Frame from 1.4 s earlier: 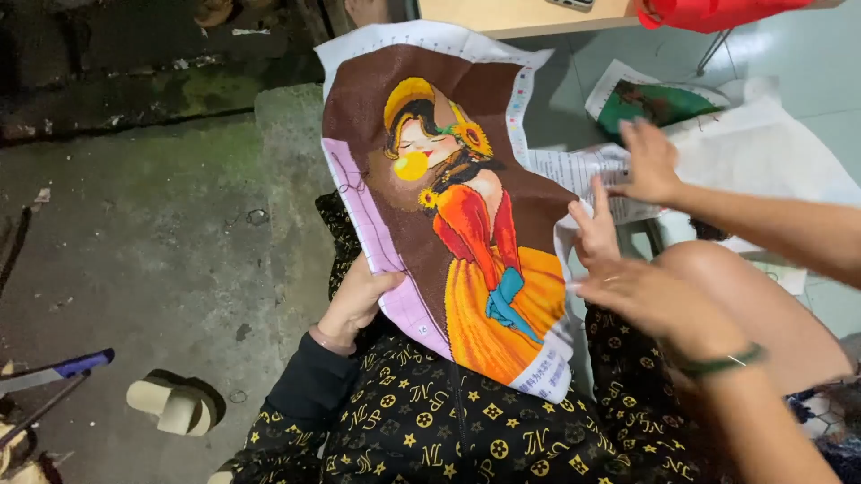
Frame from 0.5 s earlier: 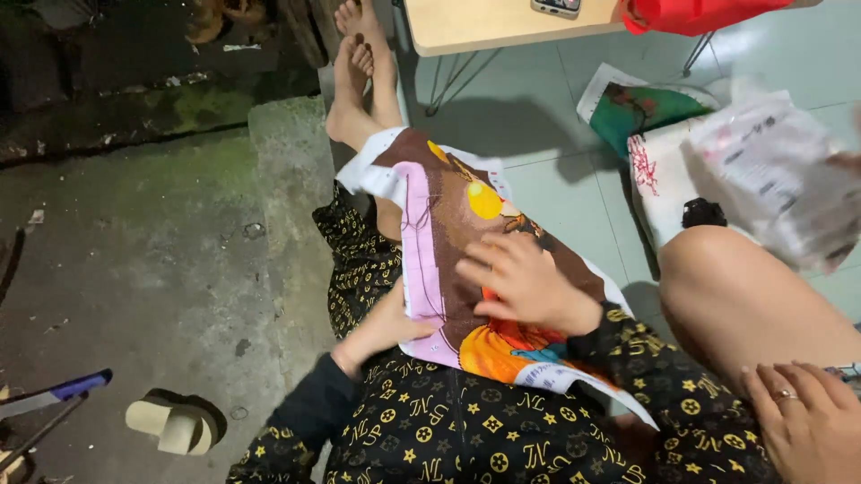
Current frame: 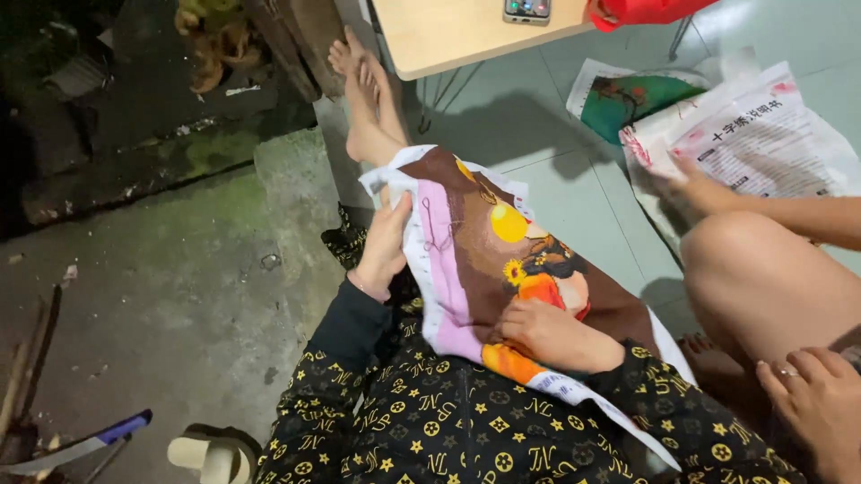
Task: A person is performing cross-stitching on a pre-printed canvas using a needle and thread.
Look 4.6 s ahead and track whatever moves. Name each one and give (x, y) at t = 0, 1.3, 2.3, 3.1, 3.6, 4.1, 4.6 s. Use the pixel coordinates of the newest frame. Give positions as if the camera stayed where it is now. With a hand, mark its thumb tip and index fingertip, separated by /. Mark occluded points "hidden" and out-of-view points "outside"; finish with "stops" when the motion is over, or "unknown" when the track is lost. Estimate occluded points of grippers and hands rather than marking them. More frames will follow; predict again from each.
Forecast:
left hand: (403, 187)/(414, 186) (399, 183)/(411, 189) (423, 249)/(424, 233) (410, 252)/(419, 236) (407, 249)/(416, 228) (417, 240)/(416, 231) (438, 240)/(429, 222)
right hand: (501, 342)/(503, 338) (460, 352)/(456, 355) (472, 343)/(460, 352) (451, 236)/(443, 239) (499, 330)/(460, 302) (644, 280)/(646, 261) (463, 229)/(454, 227)

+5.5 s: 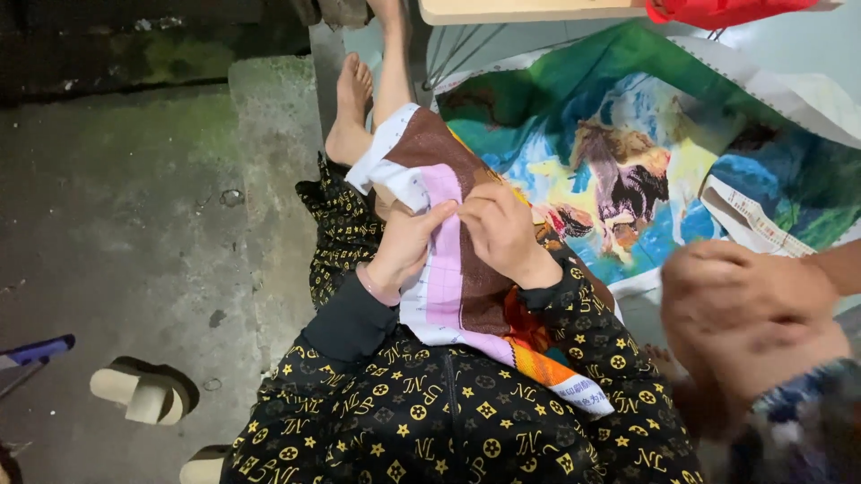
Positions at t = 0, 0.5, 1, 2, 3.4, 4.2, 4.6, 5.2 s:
brown cross-stitch canvas with woman portrait: (500, 253) (515, 253) (517, 249) (522, 263) (518, 264) (504, 264) (513, 268) (502, 239)
needle with dark brown thread: (459, 206) (545, 199) (701, 244) (544, 237) (694, 415) (454, 238) (506, 245) (485, 214)
left hand: (450, 207)/(441, 201) (443, 205)/(432, 181) (439, 209)/(427, 178) (450, 230)/(435, 216) (435, 227)/(426, 198) (446, 236)/(434, 217) (435, 255)/(421, 240) (425, 197)/(411, 188)
right hand: (458, 212)/(457, 208) (591, 188)/(587, 189) (777, 293)/(804, 261) (550, 243)/(547, 239) (757, 473)/(721, 468) (465, 244)/(458, 237) (509, 244)/(506, 239) (500, 235)/(503, 219)

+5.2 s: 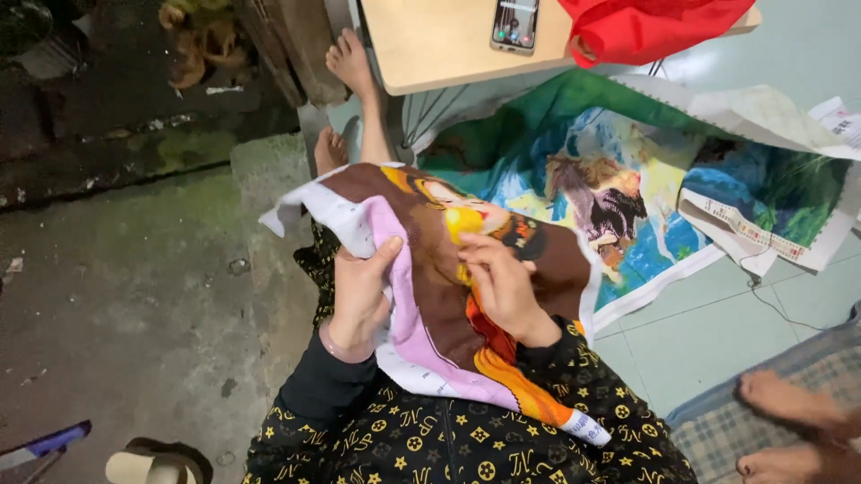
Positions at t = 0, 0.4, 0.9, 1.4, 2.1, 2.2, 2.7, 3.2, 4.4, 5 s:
brown cross-stitch canvas with woman portrait: (478, 269) (484, 263) (490, 265) (496, 265) (490, 281) (489, 278) (473, 283) (473, 285) (470, 287) (478, 288)
needle with dark brown thread: (460, 247) hidden hidden hidden hidden hidden (439, 258) (425, 248) stops
left hand: (401, 238)/(387, 231) (415, 238)/(403, 231) (410, 204)/(409, 207) (407, 199)/(431, 198) (432, 254)/(416, 217) (427, 256)/(410, 220) (416, 255)/(399, 223) (416, 250)/(396, 219) (417, 253)/(401, 229) (419, 252)/(409, 232)
right hand: (473, 266)/(473, 251) (459, 298)/(460, 305) (470, 301)/(473, 309) (484, 307)/(483, 311) (456, 315)/(456, 320) (454, 313)/(454, 318) (449, 260)/(445, 255) (440, 254)/(430, 247) (438, 255)/(427, 252) (442, 247)/(434, 246)

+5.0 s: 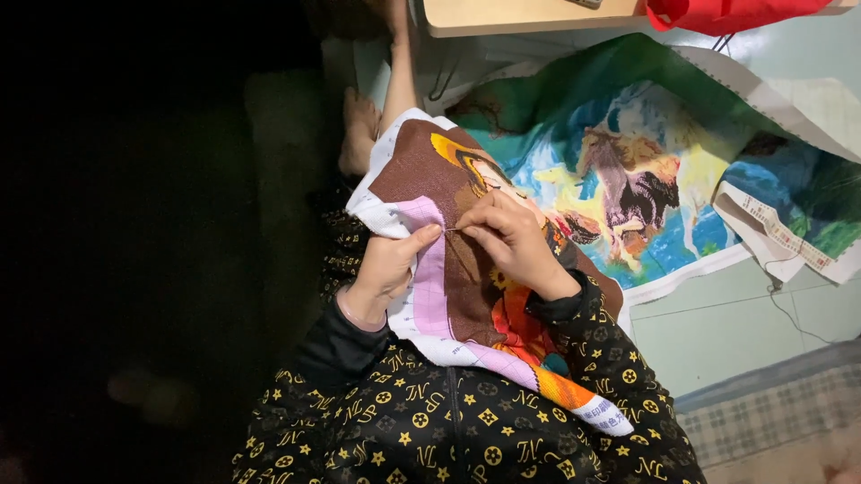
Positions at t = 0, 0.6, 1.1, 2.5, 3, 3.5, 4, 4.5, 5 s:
needle with dark brown thread: (451, 230) (453, 231) (453, 229) (627, 233) (545, 230) (489, 227) (448, 225) stops
right hand: (467, 226)/(459, 225) (470, 228)/(462, 227) (462, 229)/(460, 221) (754, 252)/(753, 234) unknown

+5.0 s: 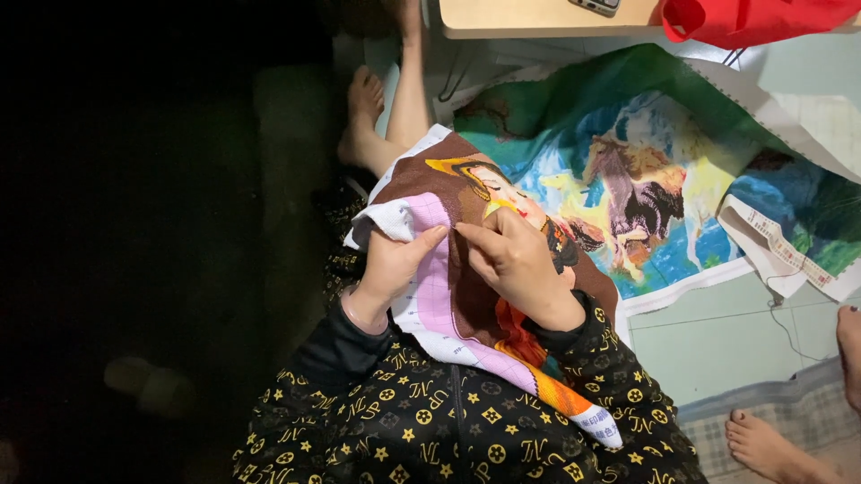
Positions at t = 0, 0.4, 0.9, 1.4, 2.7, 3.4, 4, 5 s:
brown cross-stitch canvas with woman portrait: (500, 274) (501, 276) (504, 273) (505, 273) (553, 305) (537, 286) (546, 293) (538, 290)
left hand: (447, 232)/(434, 208) (448, 234)/(437, 210) (444, 232)/(436, 213) (445, 232)/(438, 212) (477, 246)/(474, 223) (468, 234)/(462, 214) (460, 224)/(463, 212) (423, 219)/(445, 224)
right hand: (474, 237)/(460, 229) (475, 228)/(463, 223) (469, 223)/(461, 223) (465, 225)/(461, 223) (789, 419)/(738, 437) (481, 333)/(473, 310) (522, 349)/(520, 328) (472, 299)/(465, 297)

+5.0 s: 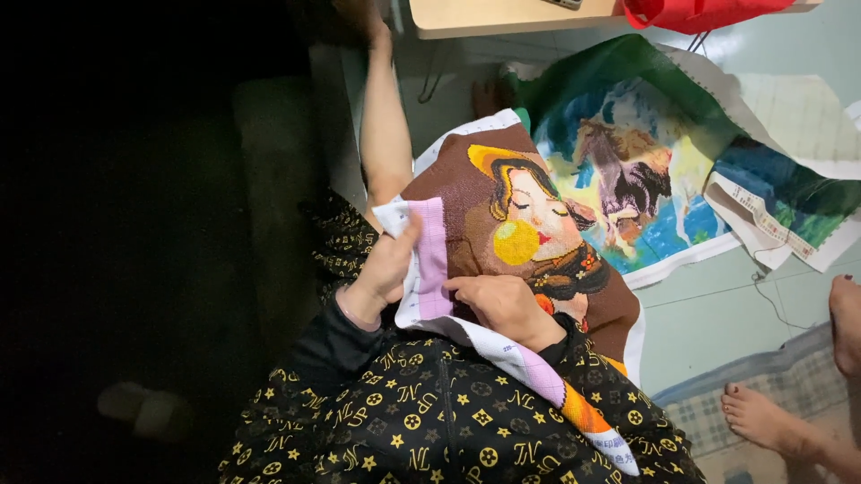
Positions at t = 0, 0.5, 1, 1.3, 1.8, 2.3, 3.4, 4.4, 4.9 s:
brown cross-stitch canvas with woman portrait: (527, 285) (527, 280) (529, 281) (529, 282) (531, 279) (536, 279) (534, 274) (537, 268) (536, 267)
needle with dark brown thread: hidden hidden hidden (605, 280) (457, 238) (466, 233) hidden (439, 217) (466, 219)
left hand: (410, 217)/(433, 223) (440, 239)/(441, 218) (447, 238)/(438, 213) (452, 240)/(443, 213) (436, 257)/(428, 235) (469, 266)/(443, 253) (483, 200)/(527, 212) (434, 208)/(434, 213) (446, 232)/(464, 226)
right hand: (461, 296)/(454, 295) (700, 398)/(700, 409) (806, 482)/outside (623, 299)/(618, 289) (470, 243)/(464, 240) (476, 239)/(470, 238) (504, 242)/(499, 238) (517, 235)/(508, 240) (517, 233)/(509, 237)

